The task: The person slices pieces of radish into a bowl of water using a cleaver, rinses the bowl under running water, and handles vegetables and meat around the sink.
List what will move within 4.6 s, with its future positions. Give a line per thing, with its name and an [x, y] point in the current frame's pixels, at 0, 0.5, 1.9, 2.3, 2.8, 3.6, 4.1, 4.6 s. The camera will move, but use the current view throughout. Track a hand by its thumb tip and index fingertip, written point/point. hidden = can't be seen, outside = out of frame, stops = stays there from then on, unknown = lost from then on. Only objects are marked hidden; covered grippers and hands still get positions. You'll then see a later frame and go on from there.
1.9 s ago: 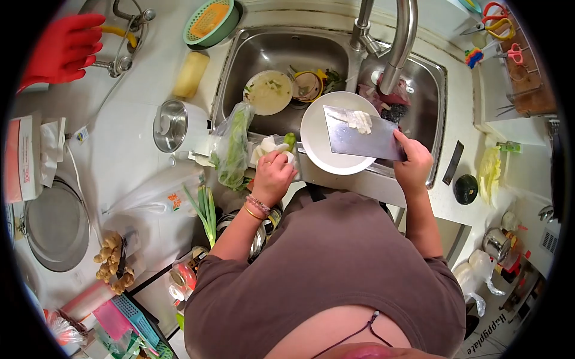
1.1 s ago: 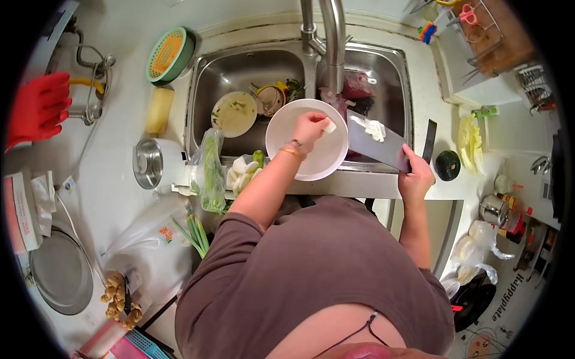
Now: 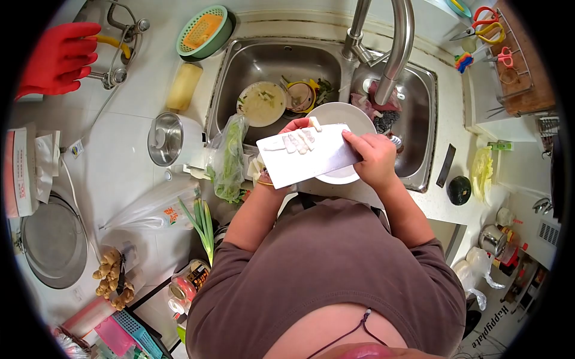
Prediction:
steel cleaver: [310, 154] [322, 120] [298, 156] [315, 110] [311, 126] [398, 132] [410, 173] [410, 132]
small white radish piece: [314, 124] hidden [294, 122] [256, 148] [263, 155] stops
left hand: [291, 126]/[307, 119] [290, 119]/[296, 106] [276, 131]/[290, 123] [255, 155]/[252, 147] [271, 171]/[266, 164] [267, 87]/[258, 79] [260, 98]/[262, 94] [270, 96]/[269, 94]
right hand: [357, 153]/[346, 134] [365, 135]/[356, 116] [351, 138]/[338, 122] [366, 120]/[357, 103] [362, 129]/[354, 114] [425, 156]/[424, 146] [417, 209]/[425, 198] [414, 180]/[420, 169]

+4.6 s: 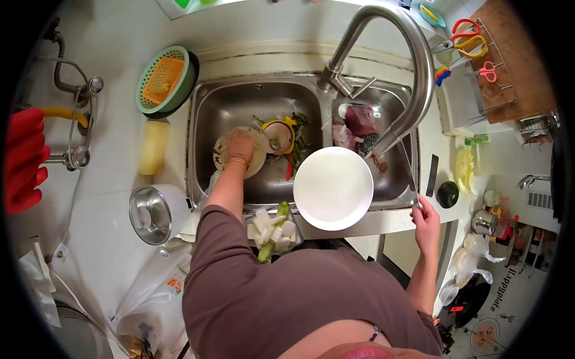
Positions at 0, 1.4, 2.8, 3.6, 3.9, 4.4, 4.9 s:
steel cleaver: [410, 175] [426, 111] stops
large white bowl: [333, 188] [333, 188] [331, 160] [326, 147] [326, 153] [276, 134] [294, 152]
curved steel faucet spout: [418, 49] [311, 33] [332, 52] stops
left hand: [247, 143]/[245, 141] [284, 129]/[290, 123] [294, 150]/[296, 153] [311, 176]/[314, 179] [312, 184]/[316, 181] [250, 162]/[239, 148] [265, 172]/[272, 174]
right hand: [413, 209]/[415, 196] [423, 129]/[424, 126] [361, 158]/[358, 148] [310, 104]/[307, 105] [331, 116]/[327, 116] [317, 145]/[311, 119] [331, 143]/[321, 128]

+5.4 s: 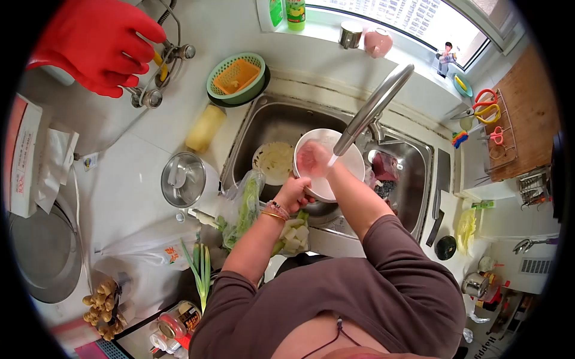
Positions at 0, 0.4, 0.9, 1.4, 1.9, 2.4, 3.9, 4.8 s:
large white bowl: [329, 165] [322, 169] [328, 168] [351, 159] [418, 180] [443, 195] [452, 179] [452, 179]
long green vegetable piece: [299, 221] [299, 221] [299, 221] [299, 221] hidden hidden hidden [288, 239]
left hand: [309, 183]/[309, 174] [303, 184]/[304, 181] [304, 183]/[310, 183] [324, 167]/[327, 168] [344, 171]/[343, 161] [399, 155]/[402, 148] [439, 176]/[443, 165] [267, 237]/[265, 234]
right hand: [304, 147]/[300, 154] [298, 160]/[298, 166] [325, 166]/[321, 167] [380, 171]/[382, 153] [434, 207]/[446, 191] [447, 222]/[444, 214] [452, 217]/[451, 213] [309, 222]/[310, 208]

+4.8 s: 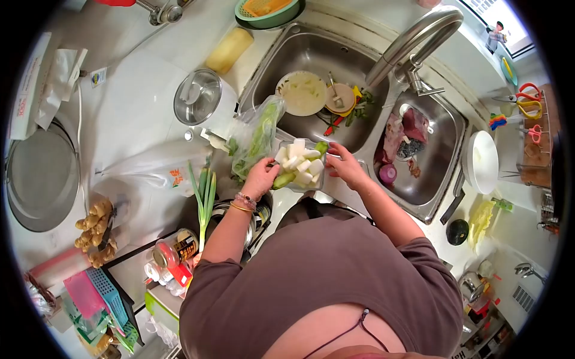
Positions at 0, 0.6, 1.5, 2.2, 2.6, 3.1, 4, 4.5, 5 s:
clear plastic container: [299, 167] [309, 167] [487, 161] [488, 160] [501, 162] [501, 163] [495, 146] [472, 213] [451, 260]
pile of white radish chunks: [299, 162] [310, 163] [484, 153] [490, 170] [484, 164] stops
long green vegetable piece: [299, 166] [315, 166] [493, 158] [487, 161] [498, 177] [496, 175] [495, 170] [485, 171] [485, 171]
left hand: [278, 167]/[276, 164] [291, 175]/[294, 157] [495, 149]/[491, 152] [492, 144]/[488, 139] [505, 154]/[502, 146] [505, 148]/[506, 136] [489, 130]/[491, 113] [461, 199]/[462, 192] [426, 190]/[424, 191]
right hand: [326, 158]/[330, 145] [339, 161]/[334, 140] [496, 162]/[492, 155] [482, 163]/[489, 148] [494, 177]/[500, 174] [484, 184]/[489, 178] [485, 165]/[485, 163] [469, 232]/[477, 222] [444, 274]/[448, 273]

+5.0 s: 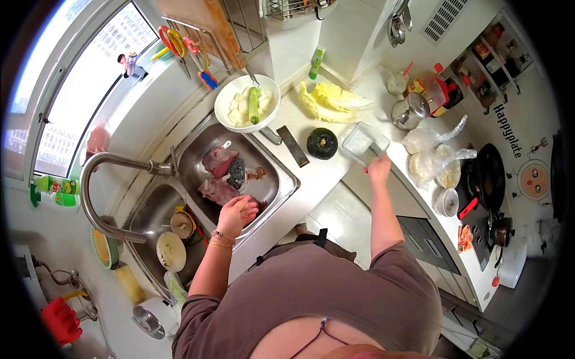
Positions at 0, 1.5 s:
clear plastic container: [364, 144] [349, 130]
left hand: [244, 199]/[249, 197] [230, 191]/[235, 191]
right hand: [376, 158]/[379, 150] [261, 125]/[262, 110]

